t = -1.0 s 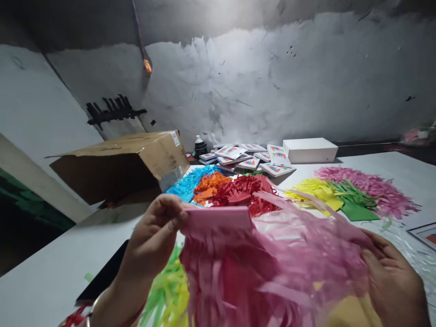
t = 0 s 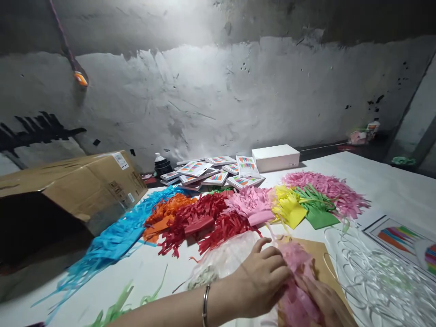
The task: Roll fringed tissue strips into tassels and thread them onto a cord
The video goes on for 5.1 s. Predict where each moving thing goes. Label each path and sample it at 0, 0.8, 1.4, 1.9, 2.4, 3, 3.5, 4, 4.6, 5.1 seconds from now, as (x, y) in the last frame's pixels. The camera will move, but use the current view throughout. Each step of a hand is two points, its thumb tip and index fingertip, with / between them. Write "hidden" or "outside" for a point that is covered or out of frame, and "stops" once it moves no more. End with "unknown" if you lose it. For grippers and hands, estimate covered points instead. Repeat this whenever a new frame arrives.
pink fringed tissue tassel sheet: (297, 282) outside outside outside hidden outside outside outside outside outside
left hand: (289, 290)/(291, 275) outside/(240, 298) outside outside outside outside unknown
right hand: (307, 301)/(302, 279) outside outside outside outside outside outside outside outside outside

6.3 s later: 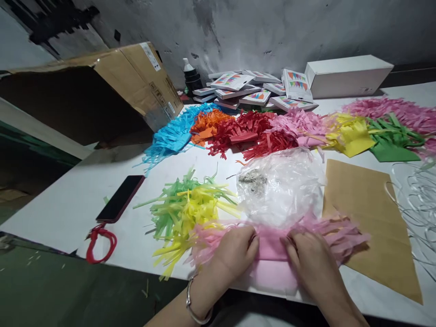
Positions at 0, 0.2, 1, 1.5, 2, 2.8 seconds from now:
pink fringed tissue tassel sheet: (272, 244) (272, 243) (270, 246) (264, 246) (264, 245) (264, 250)
left hand: (255, 237)/(252, 250) (253, 236)/(251, 249) (257, 255)/(260, 261) (253, 239)/(250, 247) (258, 247)/(260, 256) (257, 250)/(256, 254)
right hand: (286, 234)/(288, 246) (288, 236)/(287, 238) (288, 259)/(279, 257) (279, 248)/(272, 244) (276, 257)/(268, 259) (277, 257)/(268, 260)

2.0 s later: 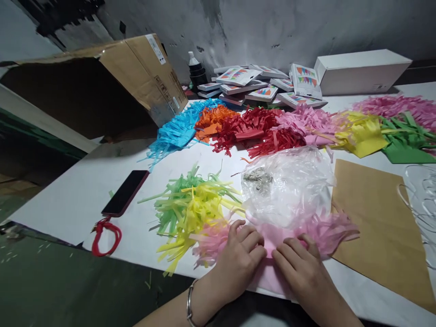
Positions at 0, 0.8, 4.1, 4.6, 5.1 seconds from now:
pink fringed tissue tassel sheet: (270, 245) (270, 251) (282, 283) (292, 239) (281, 234)
left hand: (264, 247)/(266, 256) (262, 250)/(262, 253) (286, 284)/(288, 283) (275, 235)/(277, 237) (278, 192)/(284, 196)

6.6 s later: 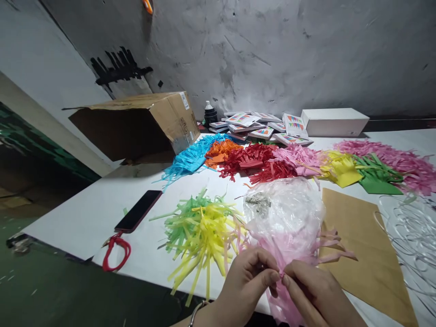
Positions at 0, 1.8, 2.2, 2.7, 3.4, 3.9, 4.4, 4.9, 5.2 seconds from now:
pink fringed tissue tassel sheet: (283, 295) (270, 310) (235, 279) (182, 224) stops
pink fringed tissue tassel sheet: (290, 250) (290, 250) (290, 250) (283, 260) (284, 266) (284, 267) (288, 270) (282, 266) (281, 270)
left hand: (284, 275)/(277, 277) (257, 297)/(254, 303) (196, 236)/(197, 240) (273, 286)/(283, 273) (277, 302)/(282, 294) (277, 300)/(279, 291) (270, 293)/(274, 288) (236, 244)/(236, 240) (277, 311)/(282, 298)

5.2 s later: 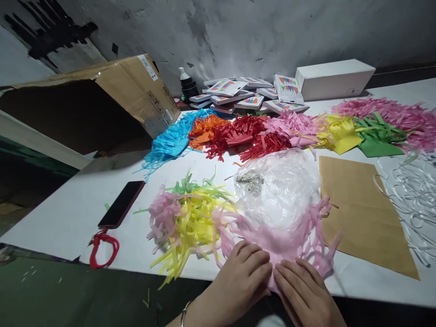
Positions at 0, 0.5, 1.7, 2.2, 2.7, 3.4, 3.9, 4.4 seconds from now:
pink fringed tissue tassel sheet: (274, 247) (270, 253) (275, 246) (269, 249) (263, 246) (273, 256) (272, 252) (273, 255)
left hand: (272, 284)/(276, 272) (253, 255)/(262, 258) (268, 255)/(269, 245) (252, 246)/(253, 255) (259, 245)/(254, 243) (258, 251)/(258, 257) (260, 247)/(261, 249) (267, 255)/(262, 258)
right hand: (290, 288)/(274, 275) (285, 265)/(279, 261) (282, 257)/(273, 255) (287, 248)/(285, 254) (274, 252)/(268, 255) (294, 262)/(287, 261) (284, 255)/(277, 256) (286, 257)/(281, 261)

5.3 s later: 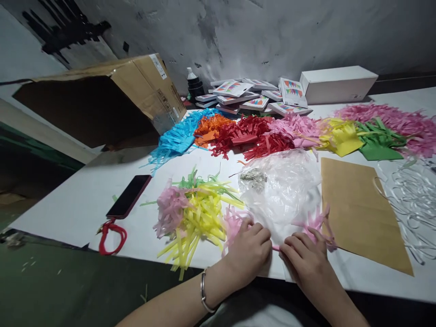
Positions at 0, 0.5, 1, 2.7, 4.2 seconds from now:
pink fringed tissue tassel sheet: (276, 247) (275, 246) (276, 246) hidden (306, 233)
left hand: (268, 246)/(267, 252) (265, 242)/(265, 246) (272, 245)/(270, 249) (270, 217)/(275, 204) (291, 191)/(286, 197)

